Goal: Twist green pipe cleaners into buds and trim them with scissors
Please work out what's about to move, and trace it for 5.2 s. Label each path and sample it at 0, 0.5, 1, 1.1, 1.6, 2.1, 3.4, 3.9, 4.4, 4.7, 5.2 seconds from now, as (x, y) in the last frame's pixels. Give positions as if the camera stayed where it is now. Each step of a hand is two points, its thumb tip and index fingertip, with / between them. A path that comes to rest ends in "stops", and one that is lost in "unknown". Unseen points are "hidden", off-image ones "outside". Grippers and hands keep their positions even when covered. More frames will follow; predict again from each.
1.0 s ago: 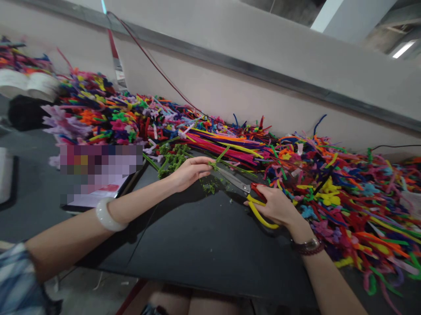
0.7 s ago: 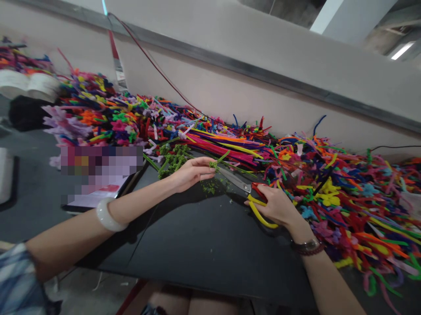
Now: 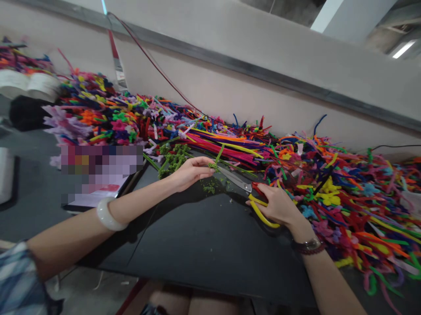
scissors with red and yellow handles: (248, 187) (249, 188) (248, 186) (248, 185) (248, 185) (251, 182) (251, 182) (249, 183) (248, 184) (249, 185) (253, 177)
right hand: (249, 202)/(254, 192) (249, 201)/(256, 196) (249, 200)/(255, 186) (249, 200)/(255, 187) (249, 200)/(256, 189) (251, 195)/(257, 186) (251, 194)/(257, 184) (250, 196)/(256, 183) (248, 198)/(255, 187) (249, 197)/(255, 189) (254, 189)/(262, 176)

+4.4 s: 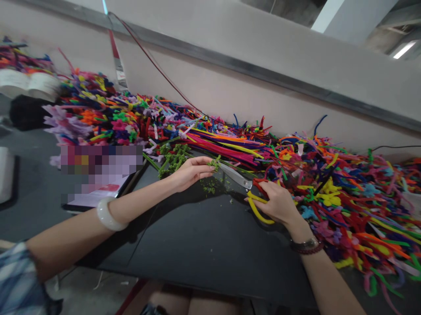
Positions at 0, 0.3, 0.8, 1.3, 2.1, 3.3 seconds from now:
scissors with red and yellow handles: (248, 185) (249, 185) (254, 178) (252, 184) (259, 178) (252, 185)
green pipe cleaner bud with stem: (216, 163) (216, 163) (217, 168) (213, 179) stops
right hand: (248, 199)/(255, 187) (249, 197)/(255, 190) (254, 189)/(262, 176) (257, 191)/(262, 181) (258, 188)/(265, 177) (257, 194)/(263, 183)

